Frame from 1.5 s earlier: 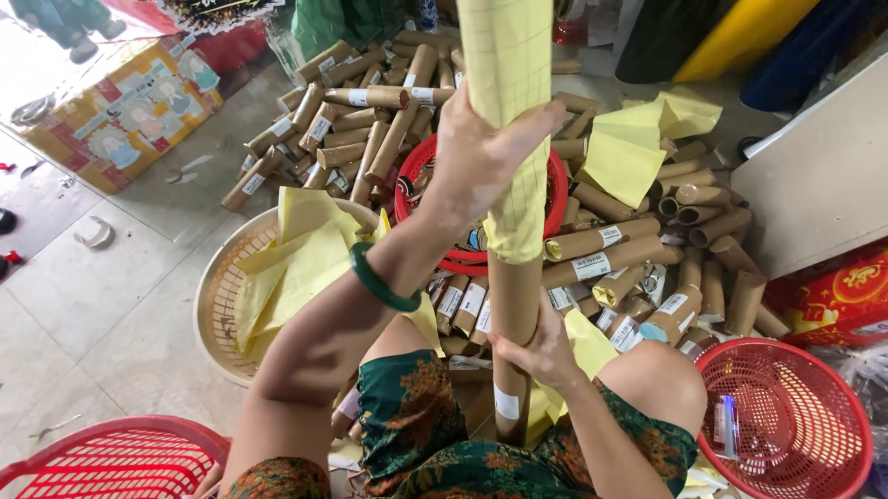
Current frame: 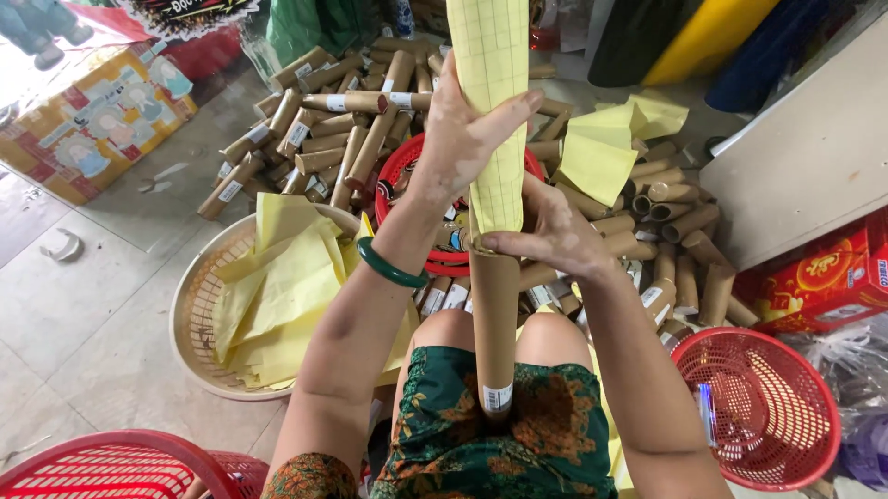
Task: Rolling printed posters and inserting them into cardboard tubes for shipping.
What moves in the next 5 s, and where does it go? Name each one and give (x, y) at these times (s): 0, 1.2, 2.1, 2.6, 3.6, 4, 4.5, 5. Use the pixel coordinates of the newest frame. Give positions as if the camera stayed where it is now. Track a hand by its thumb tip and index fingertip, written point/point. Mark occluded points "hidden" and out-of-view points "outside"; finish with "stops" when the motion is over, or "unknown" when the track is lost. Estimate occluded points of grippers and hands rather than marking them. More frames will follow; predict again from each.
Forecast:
rolled yellow grid-backed sheet: (493, 111) (480, 141) (485, 159) (500, 160) (632, 178) (696, 153) (744, 165) (740, 161)
cardboard tube with barcode label: (494, 330) (488, 334) (488, 341) (493, 338) (563, 339) (578, 338) (616, 353) (606, 358)
left hand: (534, 96)/(505, 55) (513, 127)/(489, 85) (477, 98)/(497, 59) (513, 81)/(530, 71) (680, 140)/(686, 128) (705, 222)/(718, 186) (828, 70)/(839, 92) (817, 86)/(835, 103)
right hand: (487, 244)/(481, 181) (466, 260)/(460, 218) (496, 217)/(463, 189) (465, 214)/(466, 187) (602, 243)/(578, 188) (637, 251)/(628, 206) (689, 218)/(680, 182) (663, 236)/(661, 207)

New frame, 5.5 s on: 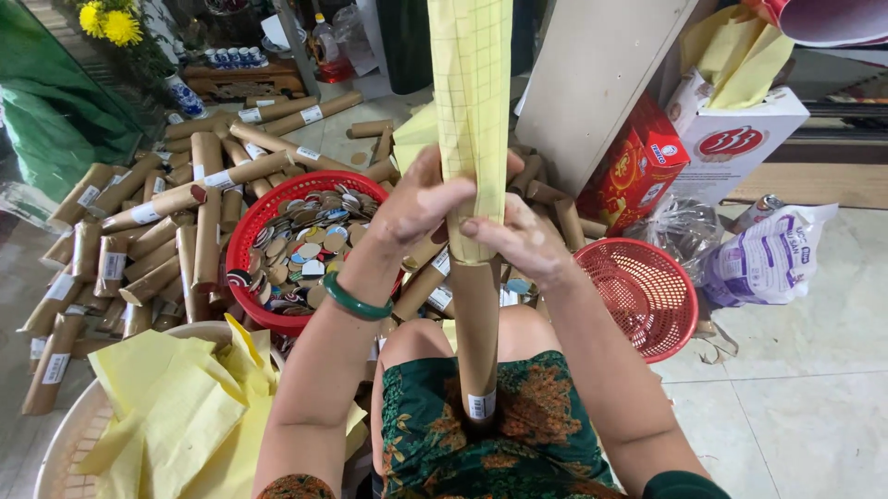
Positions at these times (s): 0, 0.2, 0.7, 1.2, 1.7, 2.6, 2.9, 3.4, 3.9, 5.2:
rolled yellow grid-backed sheet: (473, 128) (472, 134) (468, 126) (470, 145) (473, 139) (501, 138) (511, 125) (504, 131) (497, 151) (509, 214)
cardboard tube with barcode label: (476, 340) (473, 344) (474, 332) (477, 349) (478, 334) (488, 340) (492, 332) (491, 328) (490, 333) (502, 343)
left hand: (471, 179)/(502, 152) (461, 20)/(500, 20) (479, 107)/(502, 101) (466, 13)/(509, 35) (483, 116)/(499, 104) (512, 94)/(530, 85) (522, 111)/(534, 91) (497, 96)/(477, 40) (478, 91)/(497, 98) (495, 169)/(502, 186)
right hand: (470, 231)/(458, 195) (461, 235)/(445, 220) (463, 226)/(448, 200) (451, 238)/(443, 218) (464, 201)/(455, 180) (490, 194)/(475, 162) (486, 196)/(481, 163) (513, 122)/(552, 68) (525, 110)/(537, 88) (537, 195)/(543, 190)

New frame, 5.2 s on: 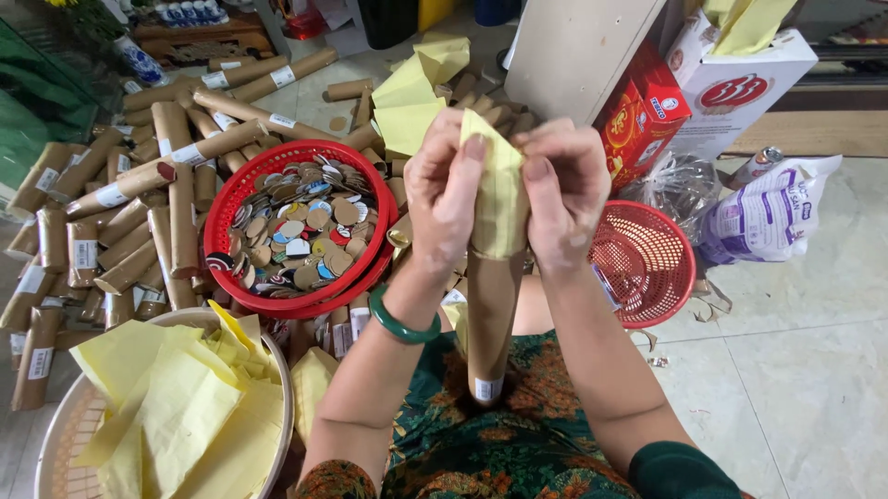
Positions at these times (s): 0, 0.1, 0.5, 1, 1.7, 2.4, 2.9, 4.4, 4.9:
rolled yellow grid-backed sheet: (495, 187) (502, 200) (516, 292) (552, 247) (500, 237) (472, 240) (505, 278) hidden hidden
cardboard tube with barcode label: (491, 326) (491, 335) (489, 371) (497, 330) (479, 299) (461, 291) (486, 316) (426, 190) (440, 246)
left hand: (478, 137)/(487, 156) (476, 150)/(483, 148) (452, 215)/(500, 247) (399, 295)/(461, 158) (502, 342)/(497, 235) (497, 307)/(475, 228) (514, 321)/(496, 262) (442, 266)/(406, 226) (448, 277)/(425, 254)
right hand: (525, 164)/(532, 158) (540, 197)/(548, 165) (513, 359)/(492, 269) (492, 341)/(505, 259) (465, 318)/(462, 267) (469, 332)/(473, 256) (522, 319)/(511, 277) (466, 309)/(466, 274) (448, 374)/(449, 342)

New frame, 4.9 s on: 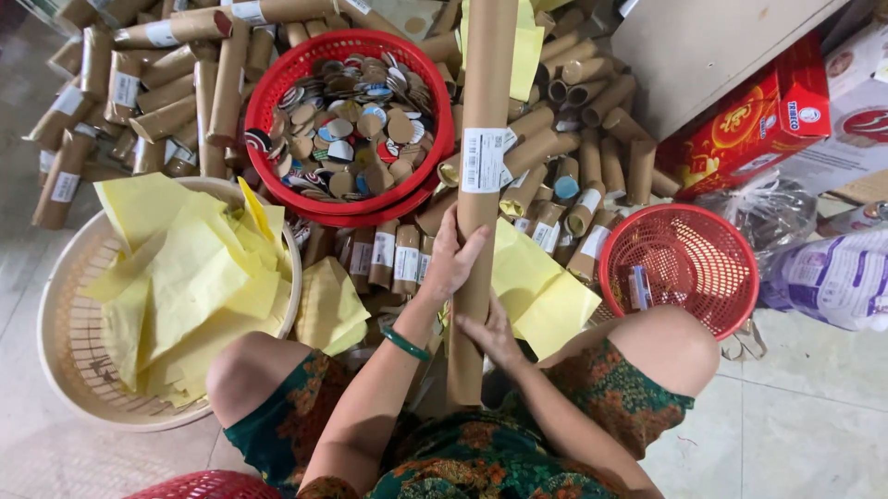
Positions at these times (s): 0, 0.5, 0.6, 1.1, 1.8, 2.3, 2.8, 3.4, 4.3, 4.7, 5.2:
cardboard tube with barcode label: (480, 194) (480, 180) (483, 185) (509, 164) (502, 149) (464, 157) (464, 157) hidden hidden hidden hidden
left hand: (487, 231)/(468, 200) (491, 227)/(463, 186) (489, 224)/(465, 186) (483, 246)/(475, 225) (463, 256)/(462, 233) (408, 304)/(401, 280) (255, 443)/(235, 431) outside outside outside outside
right hand: (459, 327)/(466, 295) (459, 331)/(463, 294) (462, 341)/(464, 302) (500, 248)/(481, 240) (482, 257)/(492, 232) (413, 300)/(414, 264) (269, 435)/(250, 379) outside outside outside outside

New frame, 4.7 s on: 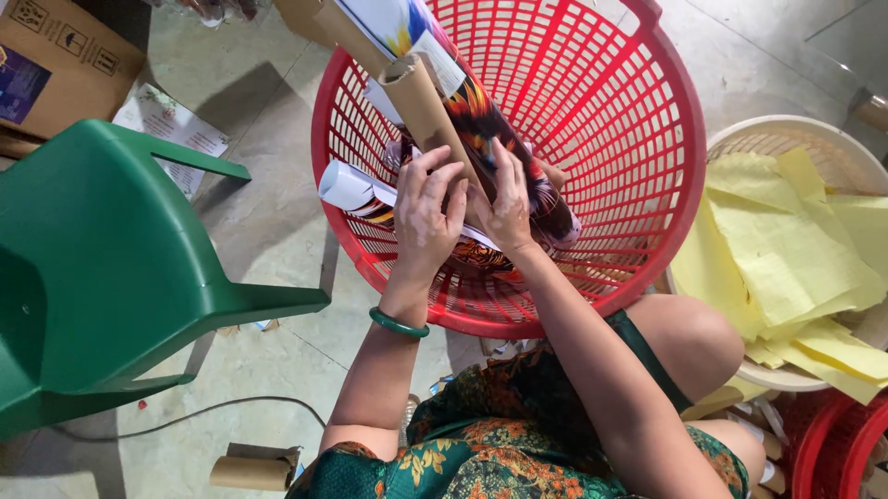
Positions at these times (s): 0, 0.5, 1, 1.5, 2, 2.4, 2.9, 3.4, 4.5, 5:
large rolled colorful poster: (468, 108) (450, 133) (424, 157) (559, 98) (591, 92) (586, 113) (550, 148) (814, 132) outside outside
long cardboard tube: (358, 42) (358, 42) (358, 42) (358, 42) (446, 77) (361, 135) (383, 180) (622, 87) outside outside
white shipping label: (440, 64) (431, 110) (396, 169) (561, 99) (606, 81) hidden hidden hidden outside outside
large red plastic basket: (506, 155) (506, 155) (506, 155) (506, 155) (509, 194) (486, 202) (505, 200) stops
medium plain cardboard tube: (437, 136) (430, 170) (400, 216) (442, 261) stops
left hand: (464, 182)/(457, 164) (477, 215)/(468, 180) (476, 209)/(469, 178) (513, 129)/(461, 97) (527, 190)/(482, 163) (495, 201)/(439, 174) (508, 206)/(505, 207) (581, 216)/(574, 181) outside outside/(811, 498)
right hand: (473, 185)/(500, 138) (484, 187)/(510, 138) (479, 197)/(486, 160) (540, 171)/(586, 132) (565, 171)/(618, 135) (562, 191)/(628, 152) (558, 226)/(615, 183) (628, 237)/(675, 212) outside outside

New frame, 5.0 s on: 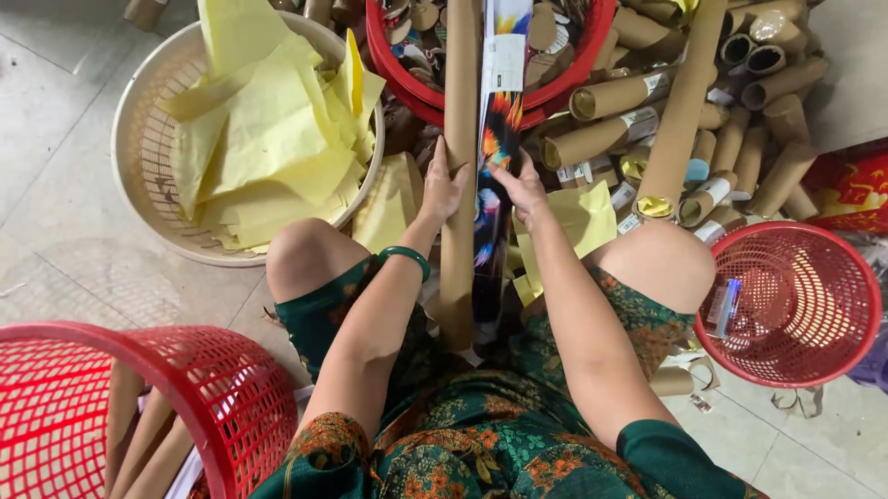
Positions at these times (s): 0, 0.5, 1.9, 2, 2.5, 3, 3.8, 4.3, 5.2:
large rolled colorful poster: (497, 152) (494, 131) (507, 150) (506, 152) (530, 157) stops
long cardboard tube: (459, 159) (478, 110) stops
white shipping label: (505, 64) (513, 58) (525, 103) (525, 103) (507, 134) (493, 128) (526, 136) (519, 160) (490, 173)
left hand: (467, 167)/(437, 137) (496, 184)/(468, 133) (503, 204)/(502, 160) (504, 202)/(504, 159) (505, 148)/(509, 147) (495, 129)/(501, 124) (504, 136)/(469, 106) (496, 146)/(497, 146) (510, 214)/(513, 195)
right hand: (492, 163)/(504, 144) (500, 148)/(505, 130) (527, 116)/(541, 115) (523, 118)/(537, 119) (517, 163)/(521, 154) (526, 169)/(524, 171) (533, 165)/(535, 168) (537, 171)/(537, 174) (516, 171)/(511, 169)

